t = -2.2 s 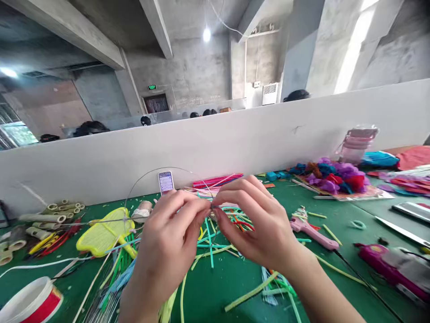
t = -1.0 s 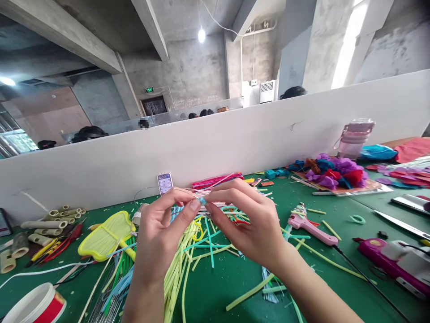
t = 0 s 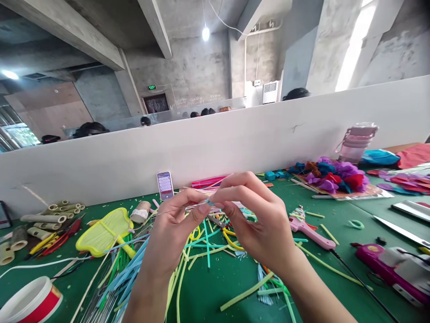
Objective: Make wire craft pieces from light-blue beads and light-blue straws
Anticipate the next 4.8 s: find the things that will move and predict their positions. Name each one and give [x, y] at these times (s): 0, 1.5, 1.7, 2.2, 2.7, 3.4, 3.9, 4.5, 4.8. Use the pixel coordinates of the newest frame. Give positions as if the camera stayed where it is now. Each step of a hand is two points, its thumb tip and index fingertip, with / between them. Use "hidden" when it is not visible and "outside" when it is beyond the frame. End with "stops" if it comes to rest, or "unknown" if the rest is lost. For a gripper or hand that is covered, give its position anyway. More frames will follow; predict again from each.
wire hoop frame with light-blue bead: [209, 202] [220, 210] [219, 209] [220, 208] [220, 206] [228, 187] [223, 182] [213, 192] [189, 194]
left hand: [210, 202]/[213, 201] [210, 214]/[221, 206] [210, 213]/[218, 207] [210, 210]/[216, 214] [209, 205]/[218, 207] [230, 204]/[225, 179] [222, 211]/[224, 202] [193, 185]/[198, 191] [166, 179]/[173, 184]
right hand: [225, 200]/[211, 205] [220, 218]/[226, 209] [219, 219]/[226, 210] [218, 221]/[227, 210] [220, 210]/[228, 211] [229, 176]/[233, 188] [243, 170]/[244, 175] [237, 167]/[225, 173] [225, 173]/[217, 183]

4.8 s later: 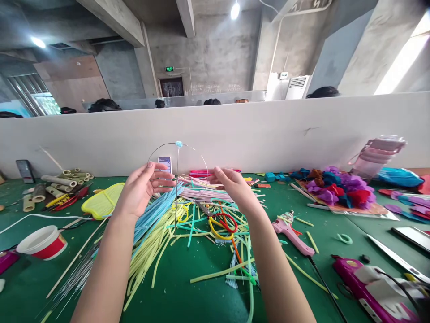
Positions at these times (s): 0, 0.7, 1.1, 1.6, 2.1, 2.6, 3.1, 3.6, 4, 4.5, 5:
wire hoop frame with light-blue bead: [177, 179] [200, 186] [195, 186] [196, 184] [188, 186] [185, 204] [186, 225] [195, 215] [192, 217] [192, 213] [188, 215]
light-blue fuzzy straw: hidden hidden hidden [147, 233] [157, 271] [160, 277] [160, 284] [165, 267] [162, 270] [157, 264] [159, 264]
left hand: [156, 162]/[164, 168] [150, 213]/[154, 204] [139, 214]/[132, 220] [161, 195]/[168, 211] [174, 226]/[175, 241] [175, 240]/[175, 258] [181, 242]/[181, 255] [186, 242]/[188, 241] [182, 240]/[186, 240] [185, 244]/[189, 237] [184, 239]/[186, 237]
right hand: [215, 165]/[207, 174] [213, 165]/[211, 165] [207, 169]/[204, 164] [239, 156]/[233, 151] [211, 178]/[212, 172] [179, 234]/[171, 234] [185, 234]/[183, 236] [187, 233]/[184, 236] [185, 235]/[182, 233] stops

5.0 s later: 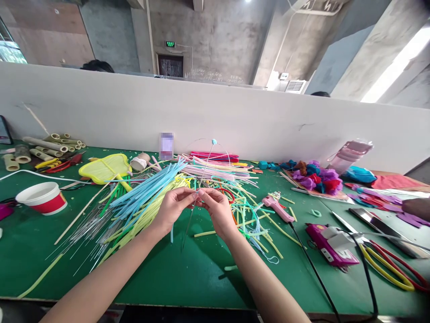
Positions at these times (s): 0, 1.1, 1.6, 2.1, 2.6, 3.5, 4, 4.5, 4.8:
light-blue fuzzy straw: [177, 212] [175, 211] [177, 208] [179, 207] [182, 206] [184, 206] hidden hidden hidden

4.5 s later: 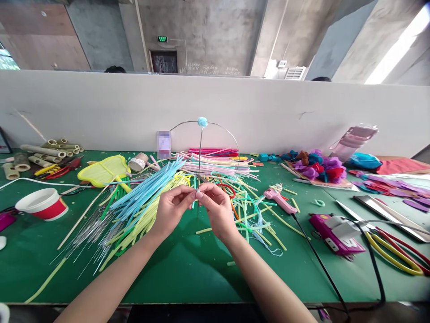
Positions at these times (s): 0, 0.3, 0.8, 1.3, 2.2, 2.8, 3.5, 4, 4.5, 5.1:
wire hoop frame with light-blue bead: [200, 169] [198, 167] [203, 168] [199, 169] [194, 167] [194, 168] [208, 167] [195, 170] [186, 165] [206, 168]
left hand: [198, 195]/[197, 195] [198, 193]/[197, 196] [200, 197]/[201, 197] [194, 194]/[194, 195] [197, 195]/[196, 197] [196, 195]/[197, 198] [199, 196]/[200, 192] [196, 192]/[196, 192] [192, 186]/[193, 190] [196, 190]/[195, 192]
right hand: [198, 193]/[199, 189] [198, 193]/[200, 190] [202, 192]/[204, 189] [201, 193]/[202, 194] [199, 192]/[201, 190] [201, 191]/[202, 195] [204, 188]/[206, 188] [198, 192]/[198, 192] [197, 195]/[190, 187] [220, 174]/[214, 175]

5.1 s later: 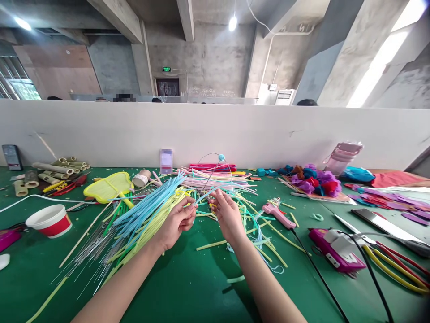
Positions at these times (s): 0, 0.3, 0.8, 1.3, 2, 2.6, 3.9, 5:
wire hoop frame with light-blue bead: [205, 184] [206, 184] [211, 186] [205, 184] [198, 182] [192, 180] [197, 176] [201, 180]
light-blue fuzzy straw: [200, 199] [203, 197] [209, 202] [212, 188] [202, 195] [174, 226] [181, 240] [164, 247]
right hand: [217, 190]/[213, 190] [221, 190]/[219, 190] [221, 192]/[217, 185] [234, 191]/[233, 179] [225, 201]/[221, 190] [166, 264]/[155, 248] [178, 221]/[172, 215] [180, 227]/[171, 216]

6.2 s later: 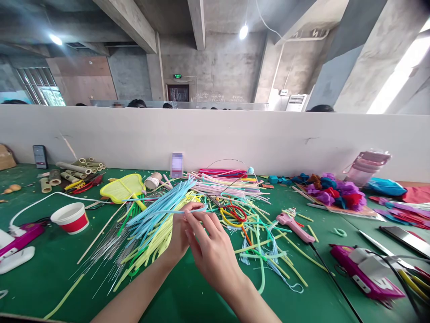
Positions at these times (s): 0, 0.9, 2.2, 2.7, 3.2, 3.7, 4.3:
wire hoop frame with light-blue bead: [224, 189] [217, 184] [231, 190] [231, 191] [228, 192] [211, 197] [208, 197]
light-blue fuzzy straw: [190, 212] [195, 249] [187, 224] [191, 208] [206, 208] [195, 195] [185, 199]
left hand: [203, 211]/[202, 212] [206, 206]/[205, 208] [213, 214]/[212, 211] [208, 209]/[206, 213] [204, 205]/[205, 209] [202, 203]/[198, 199] [206, 214]/[211, 210]
right hand: [191, 231]/[182, 211] [209, 207]/[206, 202] [215, 207]/[214, 208] [219, 208]/[217, 208] [215, 211]/[213, 212] [209, 213]/[207, 217] [211, 213]/[208, 216]

